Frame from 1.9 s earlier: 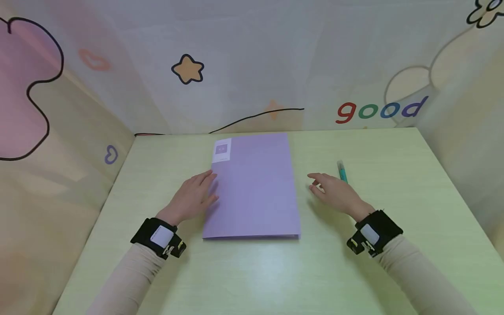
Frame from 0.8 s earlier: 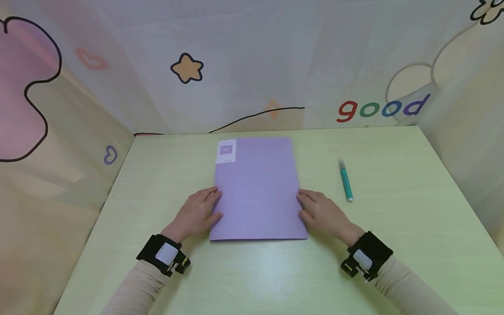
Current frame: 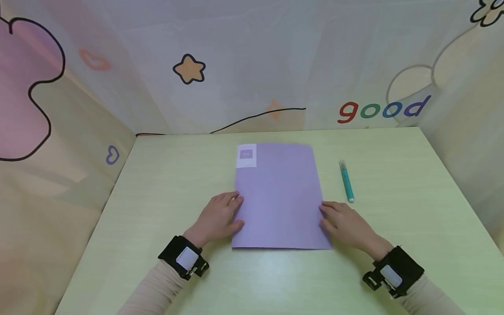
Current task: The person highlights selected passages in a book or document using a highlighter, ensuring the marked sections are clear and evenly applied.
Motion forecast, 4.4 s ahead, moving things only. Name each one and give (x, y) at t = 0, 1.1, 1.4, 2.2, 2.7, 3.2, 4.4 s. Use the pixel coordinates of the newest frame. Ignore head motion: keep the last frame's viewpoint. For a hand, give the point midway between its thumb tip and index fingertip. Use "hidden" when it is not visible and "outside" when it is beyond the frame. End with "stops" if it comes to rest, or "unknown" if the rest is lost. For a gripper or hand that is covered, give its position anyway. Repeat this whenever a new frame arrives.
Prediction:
purple folder with clipped pages: (279, 194) (301, 200) (303, 201) (305, 199) (299, 199) (276, 206) (277, 205)
left hand: (247, 206) (267, 211) (268, 212) (264, 210) (268, 194) (295, 209) (282, 205)
right hand: (319, 210) (342, 213) (343, 212) (353, 185) (331, 179) (300, 187) (306, 222)

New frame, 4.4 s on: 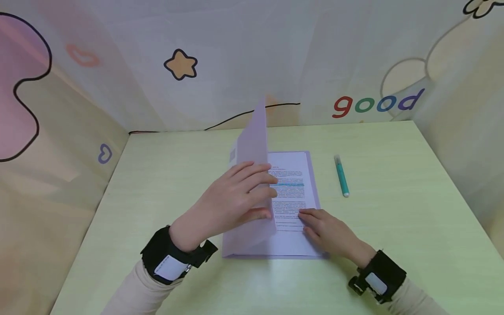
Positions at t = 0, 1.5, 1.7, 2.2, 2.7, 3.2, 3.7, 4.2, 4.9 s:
purple folder with clipped pages: (272, 201) (257, 199) stops
left hand: (275, 201) (186, 217) (192, 220) (202, 220) (208, 218) (233, 218) (240, 223) stops
right hand: (301, 217) (325, 215) (324, 214) (324, 214) (324, 213) (312, 216) (299, 223) (288, 225) (282, 226)

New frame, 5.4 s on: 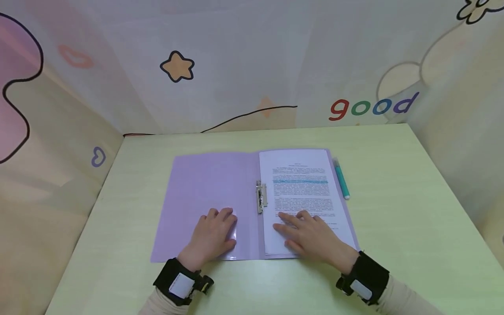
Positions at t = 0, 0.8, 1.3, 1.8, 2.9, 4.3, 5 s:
teal highlighter: (342, 180) (342, 180) (342, 180) (341, 178) (343, 174) (298, 198) (279, 216)
translucent highlighter cap: (336, 162) (336, 162) (336, 162) (336, 163) (338, 163) (284, 194) (266, 216)
left hand: (240, 225) (235, 219) (241, 219) (254, 220) (280, 228) (269, 213) (272, 214)
right hand: (282, 229) (310, 204) (344, 183) (345, 175) (344, 178) (302, 197) (286, 212)

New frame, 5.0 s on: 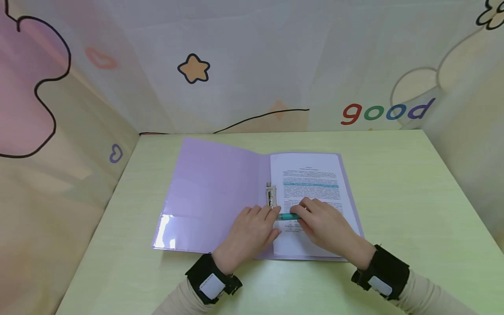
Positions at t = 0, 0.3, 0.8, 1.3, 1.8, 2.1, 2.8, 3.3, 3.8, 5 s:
teal highlighter: (290, 216) (288, 220) (287, 230) (287, 233) (288, 237) (289, 236) (302, 225) (322, 204) (336, 192) (335, 190)
translucent highlighter cap: (276, 216) (275, 222) hidden hidden hidden hidden (263, 228) (263, 236) (263, 243) hidden
left hand: (281, 215) (278, 219) (280, 230) (281, 233) (281, 237) (279, 235) (263, 225) (262, 223) (266, 236) (282, 266)
right hand: (295, 214) (294, 216) (288, 226) (289, 232) (290, 235) (292, 234) (301, 223) (322, 203) (335, 194) (335, 191)

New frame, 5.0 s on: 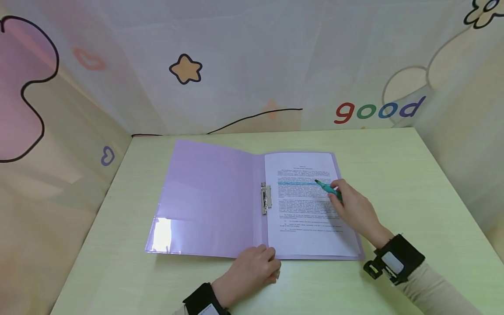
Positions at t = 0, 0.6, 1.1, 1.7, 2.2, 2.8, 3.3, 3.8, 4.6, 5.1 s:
teal highlighter: (329, 189) (328, 188) (327, 187) (330, 189) (328, 188) (324, 187) (315, 185) (302, 184) (298, 178) (295, 177)
left hand: (278, 266) (277, 265) (278, 262) (276, 257) (270, 242) (272, 224) (282, 221) stops
right hand: (329, 190) (328, 189) (328, 187) (328, 188) (326, 189) (322, 188) (315, 187) (304, 184) (301, 177) (299, 175)

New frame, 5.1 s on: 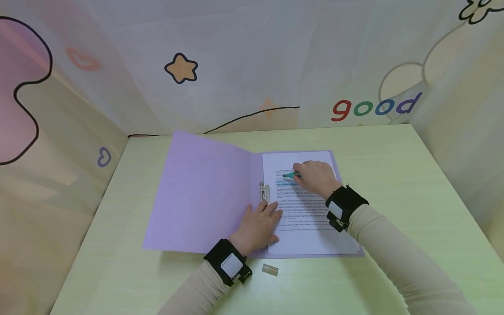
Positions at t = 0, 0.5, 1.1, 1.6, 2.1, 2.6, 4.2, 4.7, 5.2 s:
teal highlighter: (293, 175) (290, 176) (288, 177) (287, 178) (286, 177) (288, 178) (300, 177) (305, 177) (310, 177)
right hand: (296, 174) (294, 175) (292, 176) (291, 176) (291, 176) (293, 176) (305, 176) (310, 176) (315, 177)

